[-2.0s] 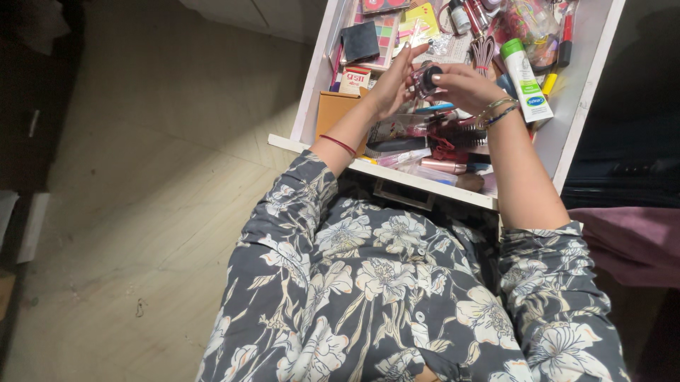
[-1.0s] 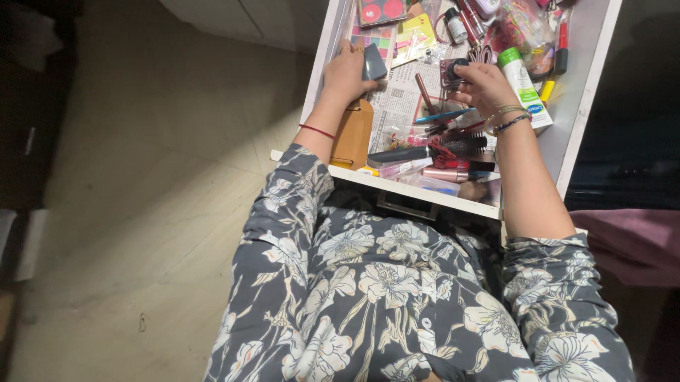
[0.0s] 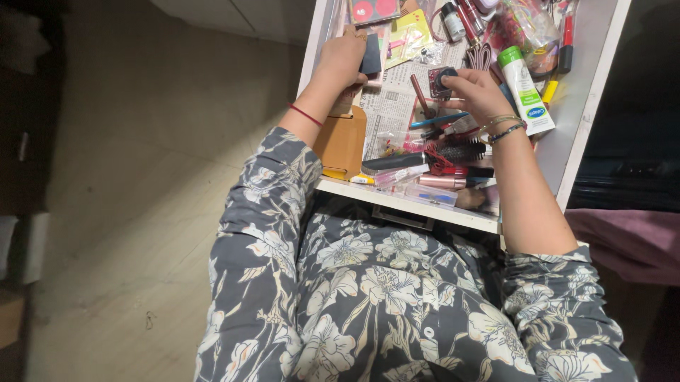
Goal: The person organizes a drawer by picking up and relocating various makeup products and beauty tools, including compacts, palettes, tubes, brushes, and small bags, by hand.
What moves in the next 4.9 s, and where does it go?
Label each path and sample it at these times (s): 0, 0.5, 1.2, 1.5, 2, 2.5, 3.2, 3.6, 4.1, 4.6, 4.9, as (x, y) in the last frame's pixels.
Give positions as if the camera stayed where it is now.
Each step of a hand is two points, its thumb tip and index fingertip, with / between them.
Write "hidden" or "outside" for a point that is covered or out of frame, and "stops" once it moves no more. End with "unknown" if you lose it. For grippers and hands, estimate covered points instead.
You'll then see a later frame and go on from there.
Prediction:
small glass bottle with black cap: (442, 82) (437, 93) hidden hidden hidden hidden (415, 102) (415, 102) hidden hidden hidden
dark square compact: (369, 55) (389, 64) (419, 76) (428, 76) (432, 74) (428, 88) (444, 82) (449, 75) (473, 50) (465, 54) (468, 53)
multicolour eyeshadow palette: (367, 45) (367, 45) (367, 45) (367, 45) (367, 45) (367, 45) (369, 62) (385, 72) (415, 94) (434, 97) (435, 98)
pink blush palette: (373, 10) (373, 10) (373, 10) (373, 10) (373, 10) (373, 10) (373, 10) (394, 22) (438, 57) (456, 62) (457, 62)
left hand: (362, 83)/(358, 39) (388, 92)/(374, 44) (419, 103)/(410, 54) (425, 74)/(418, 57) (417, 68)/(421, 65) (408, 56)/(401, 37) (402, 51)/outside (400, 84)/(365, 11) (413, 124)/(406, 37) (431, 133)/(428, 50) (430, 134)/(430, 51)
right hand: (448, 80)/(445, 84) (432, 100)/(439, 87) (435, 76)/(434, 70) (441, 74)/(433, 74) (433, 88)/(441, 54) (420, 110)/(439, 67) (429, 110)/(452, 70) (436, 99)/(460, 59) (449, 75)/(490, 37) (437, 75)/(488, 33) (433, 79)/(496, 22)

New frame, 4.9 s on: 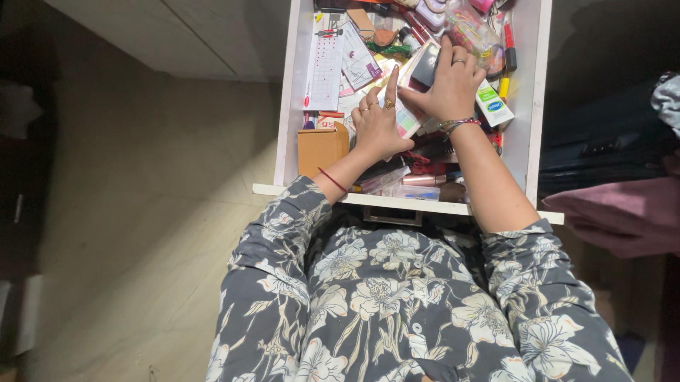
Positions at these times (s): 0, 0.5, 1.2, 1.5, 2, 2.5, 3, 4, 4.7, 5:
dark square compact: (427, 66) (415, 61) (426, 82) (413, 85) (433, 92) stops
multicolour eyeshadow palette: (399, 115) (388, 108) (395, 125) (375, 132) (389, 124) (385, 132) stops
pink blush palette: (418, 76) (407, 71) (417, 93) (405, 91) (425, 105) stops
orange sheet mask packet: outside outside outside outside outside (386, 19) (409, 16) (386, 66) stops
left hand: (407, 144)/(392, 70) (395, 136)/(373, 65) (399, 159)/(388, 88) (378, 71)/(365, 48) (369, 20)/(364, 6) (386, 58)/(385, 36) (388, 69)/(383, 60) (374, 66)/(378, 65) (370, 63)/(372, 62) (370, 64)/(371, 61)
right hand: (400, 93)/(447, 37) (416, 82)/(476, 24) (418, 85)/(452, 45) (391, 102)/(411, 63) (382, 113)/(385, 84) (390, 108)/(395, 74) (428, 61)/(462, 19) (449, 72)/(450, 67) (450, 54)/(451, 36) (435, 60)/(443, 44)

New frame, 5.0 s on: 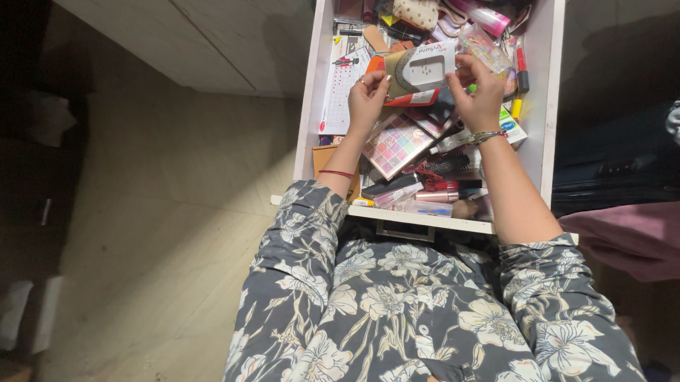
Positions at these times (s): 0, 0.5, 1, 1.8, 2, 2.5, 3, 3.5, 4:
white and gold bindi card: (421, 68) (418, 83) (408, 92) (348, 109) stops
cream polka-dot pouch: (415, 12) (415, 12) (415, 12) (427, 8) (436, 14) (451, 15) (462, 32) (452, 35) (411, 71)
left hand: (387, 79)/(388, 75) (388, 88)/(386, 88) (348, 33)/(347, 19) outside/(398, 5) outside/(410, 10) (423, 18)/(411, 14) (431, 53)/(441, 21) (424, 50)/(431, 44) (411, 109)/(404, 87)
right hand: (450, 74)/(457, 59) (445, 85)/(451, 68) (433, 88)/(442, 67) (424, 98)/(432, 70) (423, 97)/(431, 68) (422, 98)/(429, 69) (436, 103)/(445, 77) (474, 77)/(497, 50) (438, 78)/(442, 76)

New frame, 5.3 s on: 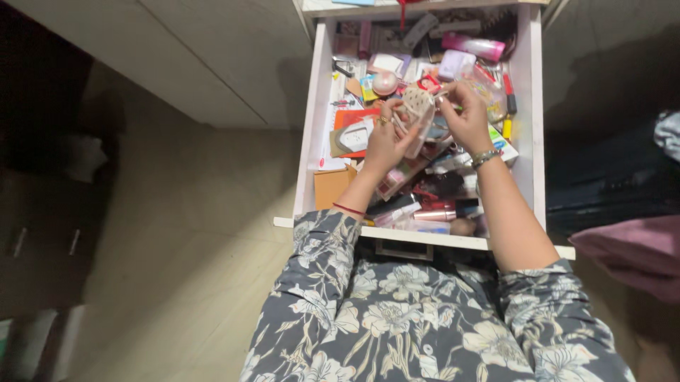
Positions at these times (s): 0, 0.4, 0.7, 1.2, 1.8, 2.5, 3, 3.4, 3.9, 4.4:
cream polka-dot pouch: (415, 112) (396, 114) (412, 104) (414, 99) (413, 110) (411, 112) (411, 114) (420, 113) (420, 153) (416, 147)
left hand: (416, 128)/(401, 104) (406, 123)/(396, 111) (389, 117)/(383, 107) (397, 120)/(391, 113) (407, 126)/(401, 115) (397, 120)/(391, 108) (396, 120)/(391, 109) (408, 124)/(399, 107) (417, 123)/(415, 112) (412, 120)/(412, 113)
right hand: (439, 100)/(442, 96) (412, 118)/(424, 97) (440, 105)/(452, 96) (444, 103)/(454, 106) (426, 112)/(426, 94) (425, 106)/(425, 102) (424, 107)/(425, 103) (436, 100)/(434, 96) (430, 113)/(427, 111) (427, 114)/(425, 108)

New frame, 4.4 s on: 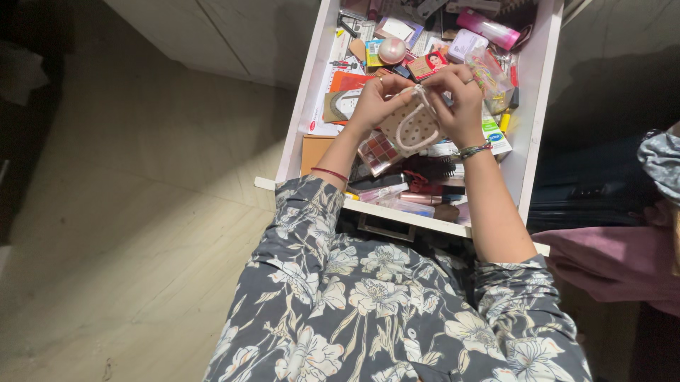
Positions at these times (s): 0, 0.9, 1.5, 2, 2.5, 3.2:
cream polka-dot pouch: (410, 124) (400, 94) (419, 99) (410, 100) (416, 91) (394, 23)
left hand: (412, 94)/(413, 88) (377, 65)/(380, 61) (398, 89)/(406, 87) (394, 93)/(401, 91) (393, 102)/(399, 97) (405, 111)/(396, 103)
right hand: (430, 90)/(429, 83) (432, 97)/(441, 81) (442, 95)/(448, 87) (449, 90)/(436, 97) (440, 92)/(441, 87) (417, 13)/(415, 11)

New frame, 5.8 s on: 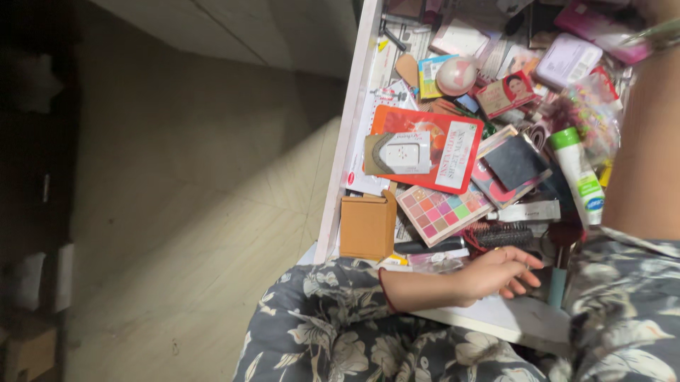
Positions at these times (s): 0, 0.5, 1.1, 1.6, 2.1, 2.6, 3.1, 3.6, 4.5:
clear square highlighter compact: (404, 7) (407, 28) (411, 50) (412, 69) (406, 69) (398, 74) (413, 75) stops
slim pink tube: hidden hidden hidden (454, 59) (442, 73) (446, 77) stops
round pale pink container: (456, 76) (456, 76) (480, 102) (503, 126) (495, 125) (495, 125) (495, 125) (495, 125) hidden
white compact with pink rim: (459, 40) (478, 44) (501, 50) (504, 83) (489, 89) stops
red and gold box with woman's face: (507, 93) (507, 93) (531, 90) (543, 92) stops
blue and yellow sachet: (433, 76) (433, 76) (442, 95) (436, 128) (436, 130) (436, 132) (450, 127) stops
left hand: (524, 270)/(536, 266) (517, 261)/(525, 259) (531, 292)/(533, 283) (526, 316)/(529, 310) (527, 318)/(530, 313) (540, 294)/(547, 282) (540, 291)/(549, 284) (543, 298)/(551, 297) (523, 192)/(529, 174)

